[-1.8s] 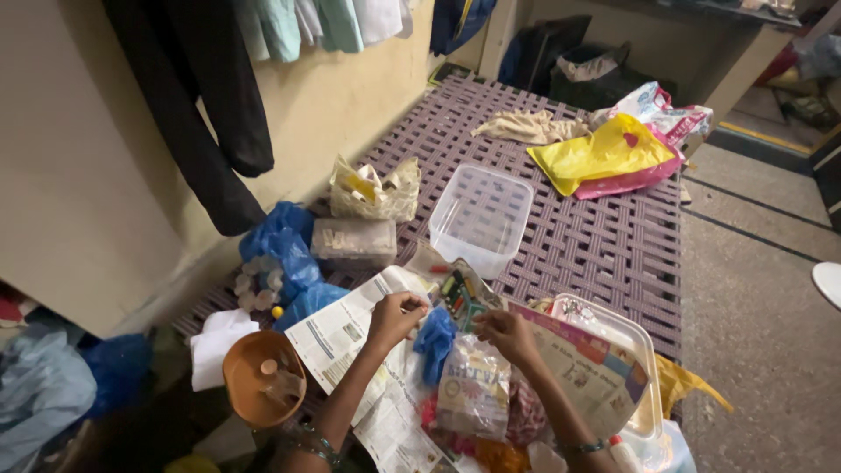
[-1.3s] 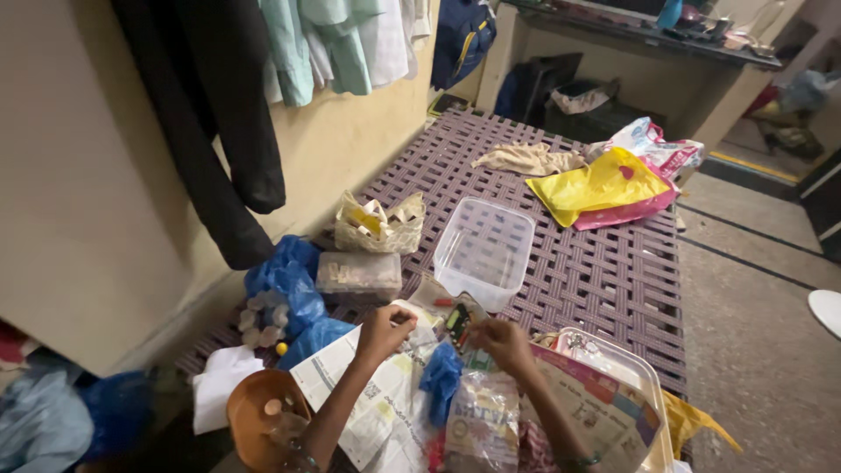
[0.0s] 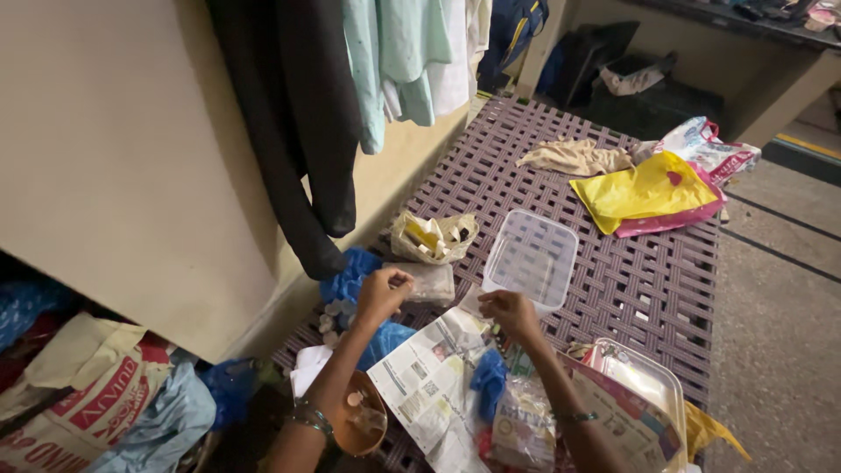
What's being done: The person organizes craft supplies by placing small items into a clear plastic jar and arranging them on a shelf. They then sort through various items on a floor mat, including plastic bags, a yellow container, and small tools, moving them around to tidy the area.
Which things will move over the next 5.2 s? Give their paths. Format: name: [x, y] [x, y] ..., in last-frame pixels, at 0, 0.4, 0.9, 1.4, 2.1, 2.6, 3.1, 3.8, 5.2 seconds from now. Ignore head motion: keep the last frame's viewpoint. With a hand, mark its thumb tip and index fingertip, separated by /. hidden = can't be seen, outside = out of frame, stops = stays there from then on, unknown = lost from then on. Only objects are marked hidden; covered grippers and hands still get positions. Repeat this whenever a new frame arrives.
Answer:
left hand: [410, 285]/[410, 281] [420, 293]/[416, 292] [441, 322]/[436, 313] [438, 340]/[433, 333] [378, 409]/[376, 397] [432, 434]/[431, 421] [471, 450]/[468, 438] [485, 463]/[483, 452] outside/[466, 470]
right hand: [486, 308]/[483, 299] [497, 298]/[493, 288] [508, 305]/[500, 297] [527, 326]/[518, 318] [507, 389]/[498, 377] [552, 441]/[544, 428] [598, 469]/[586, 452] [549, 471]/[538, 457] outside

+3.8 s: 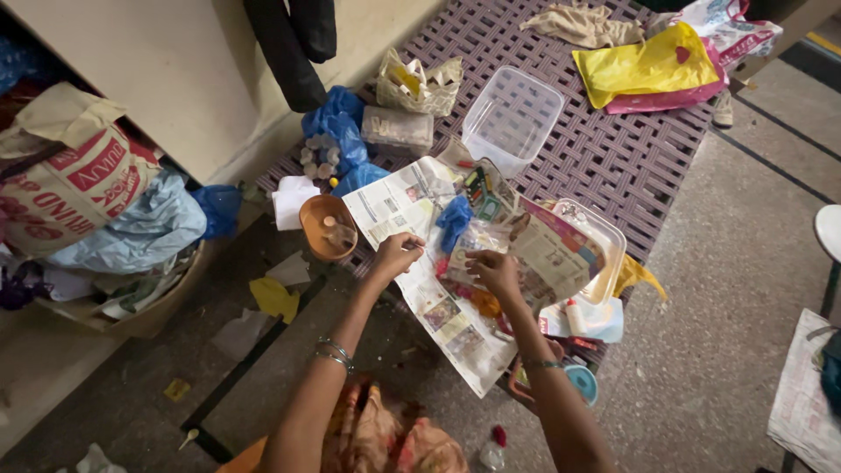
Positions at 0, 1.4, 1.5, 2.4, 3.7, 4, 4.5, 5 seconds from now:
orange plastic tub: [328, 227] [328, 227] [328, 227] [328, 227] [323, 225] [343, 243] [339, 249] [344, 245]
left hand: [422, 250]/[422, 245] [411, 283]/[412, 277] [410, 285]/[411, 278] [360, 274]/[362, 268] [324, 262]/[314, 258] [345, 269]/[336, 266] [345, 275]/[337, 273] [355, 276]/[346, 273]
right hand: [474, 263]/[468, 255] [449, 308]/[449, 301] [450, 310]/[449, 301] [394, 285]/[390, 276] [400, 289]/[400, 280] [418, 323]/[425, 310] [454, 320]/[453, 315] [449, 317]/[450, 313]

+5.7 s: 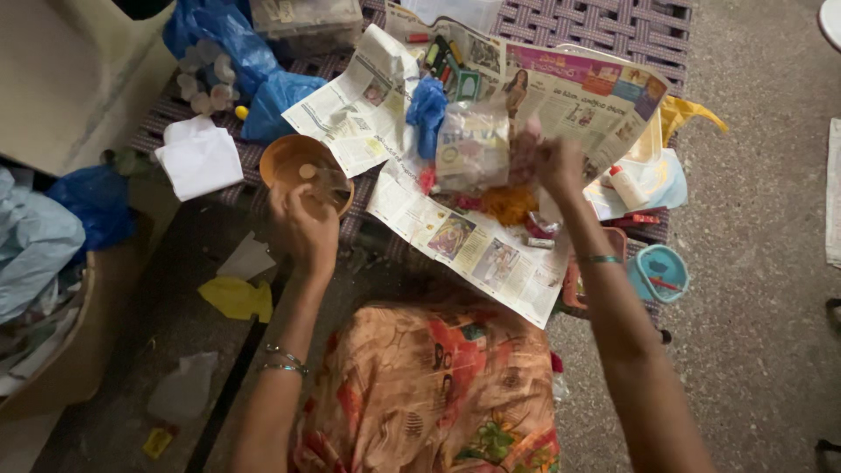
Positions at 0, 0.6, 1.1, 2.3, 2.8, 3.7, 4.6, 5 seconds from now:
maroon checked cloth: [526, 155] [539, 117] [550, 120] [632, 130] stops
clear plastic packet with yellow print: [472, 147] [441, 135] [441, 127] [441, 127] [439, 129] [501, 39] [434, 102] [434, 102]
left hand: [321, 201]/[306, 187] [453, 161]/[449, 140] [539, 143]/[533, 131] [465, 116]/[468, 110] [449, 148]/[446, 149] [400, 115]/[396, 104] [396, 227]/[410, 213] [387, 200]/[409, 189]
right hand: [539, 148]/[541, 151] [621, 69]/[644, 59] unknown

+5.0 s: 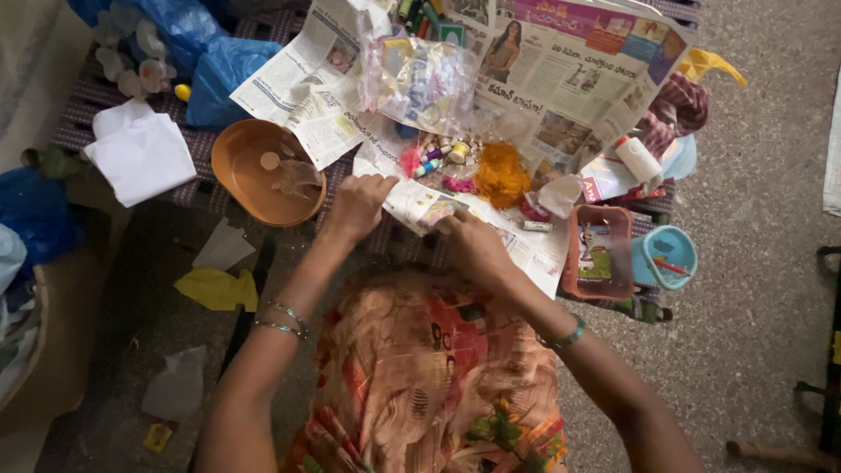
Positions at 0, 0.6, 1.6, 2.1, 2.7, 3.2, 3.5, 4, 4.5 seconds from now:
newspaper sheet: [460, 138] [466, 161] [445, 186] [445, 186] [445, 186] [439, 169] [435, 158] [435, 150] [446, 157]
clear plastic packet with yellow print: [419, 83] [419, 83] [398, 112] [408, 154] [401, 138] [387, 124] stops
left hand: [374, 192]/[398, 179] [372, 237]/[382, 228] [395, 130]/[336, 107] [383, 159]/[351, 123] [360, 154]/[340, 129] [286, 98]/[265, 76] [263, 38]/[242, 14] [234, 37]/[213, 17] outside
right hand: [449, 235]/[440, 221] [448, 277]/[438, 263] [437, 156]/[445, 147] [443, 189]/[442, 180] [456, 160]/[458, 152] [355, 108]/[360, 89] outside outside outside

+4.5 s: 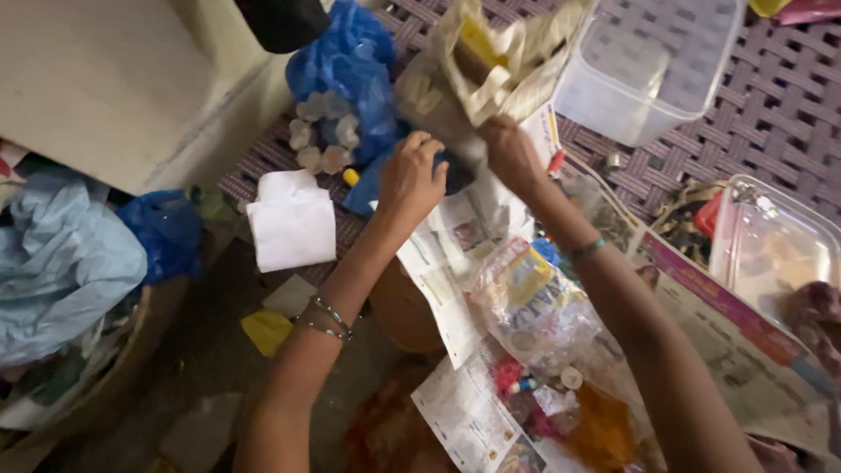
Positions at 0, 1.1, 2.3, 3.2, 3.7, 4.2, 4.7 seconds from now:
clear plastic packet with yellow print: [536, 305] [536, 305] [536, 305] [536, 305] [536, 305] [536, 305] [514, 348]
cream patterned bag: [506, 59] [526, 89] [531, 107] stops
yellow box with clear lid: [481, 45] [498, 65] [654, 452] outside outside [521, 351] [505, 248]
left hand: [446, 163]/[441, 144] [458, 145]/[459, 151] [567, 356]/[630, 345] [538, 425]/[592, 417] [546, 422]/[612, 427] [455, 305]/[511, 289] [442, 224]/[480, 209]
right hand: [496, 143]/[479, 133] [484, 84]/[509, 61] [656, 431]/[671, 381] outside outside/[695, 468] [674, 345]/[660, 329] [518, 341]/[509, 318]

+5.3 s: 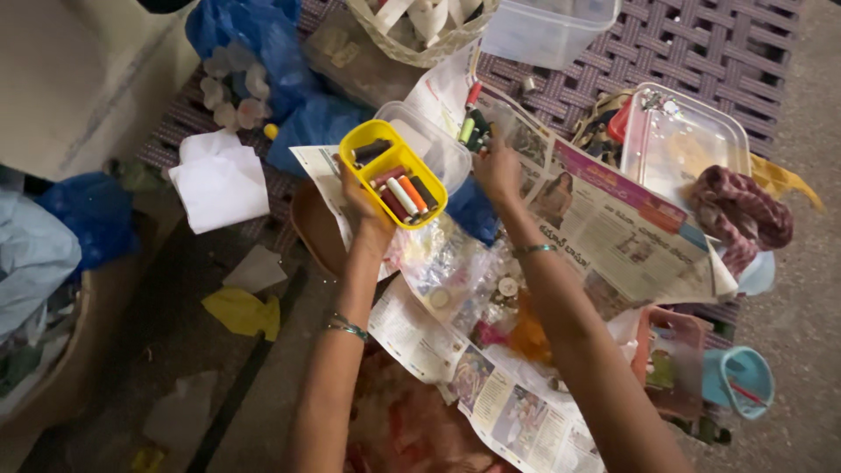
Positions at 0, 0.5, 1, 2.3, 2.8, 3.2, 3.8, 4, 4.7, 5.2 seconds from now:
yellow box with clear lid: [393, 173] [395, 175] [399, 176] [447, 173] [426, 171] [416, 169] [428, 189] [424, 189] [432, 195] [434, 191]
bunch of dark and green thread spools: [480, 133] [485, 127] [484, 133] [451, 188] [425, 184] [412, 182] [422, 199] [419, 199] [430, 203] hidden
left hand: [338, 159]/[375, 143] [338, 156]/[383, 142] [342, 154]/[388, 144] [389, 147]/[435, 135] [372, 145]/[421, 132] [365, 142]/[409, 137] [404, 155]/[418, 156] [400, 156]/[398, 172] [408, 167]/[396, 185] [472, 181]/[477, 169]
right hand: [480, 151]/[488, 139] [464, 150]/[474, 132] [474, 143]/[478, 131] [496, 196]/[483, 169] [494, 175]/[486, 140] [475, 212]/[468, 199] [498, 207]/[494, 212] [476, 220]/[470, 217] [475, 213]/[475, 218] [510, 182]/[506, 185]

